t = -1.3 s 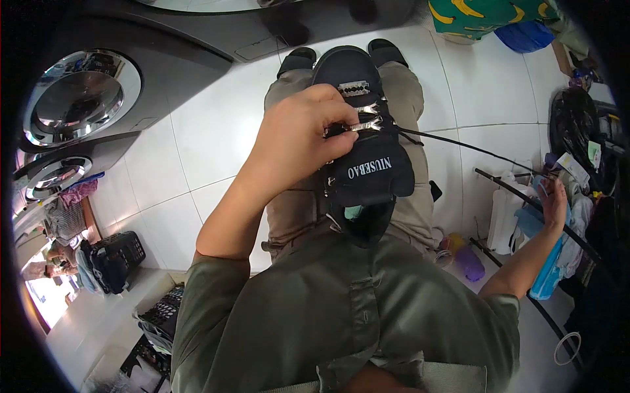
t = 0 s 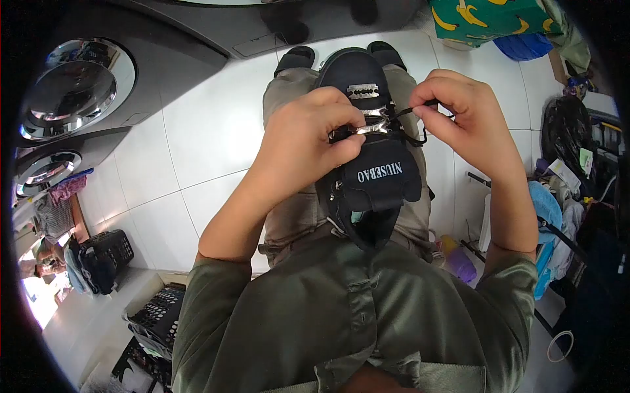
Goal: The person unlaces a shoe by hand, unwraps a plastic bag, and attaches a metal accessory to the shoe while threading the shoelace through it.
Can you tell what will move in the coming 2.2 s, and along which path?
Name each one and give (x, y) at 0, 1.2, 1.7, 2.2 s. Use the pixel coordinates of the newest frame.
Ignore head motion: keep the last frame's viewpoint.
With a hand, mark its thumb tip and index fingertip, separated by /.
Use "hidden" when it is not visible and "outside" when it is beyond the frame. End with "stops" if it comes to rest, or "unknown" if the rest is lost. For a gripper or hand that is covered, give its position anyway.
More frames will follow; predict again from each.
black NIUSEBAO shoe: (366, 149) (362, 148) (361, 151) (354, 165)
black shoelace: (415, 113) (313, 123) hidden hidden
silver metal shoe accessory: (372, 128) (361, 119) (348, 121) (357, 124)
left hand: (356, 141)/(356, 125) (329, 129)/(326, 121) (356, 143)/(349, 137) (322, 155)/(324, 153)
right hand: (424, 114)/(420, 104) (375, 122)/(374, 111) (370, 124)/(370, 113) (375, 127)/(376, 115)

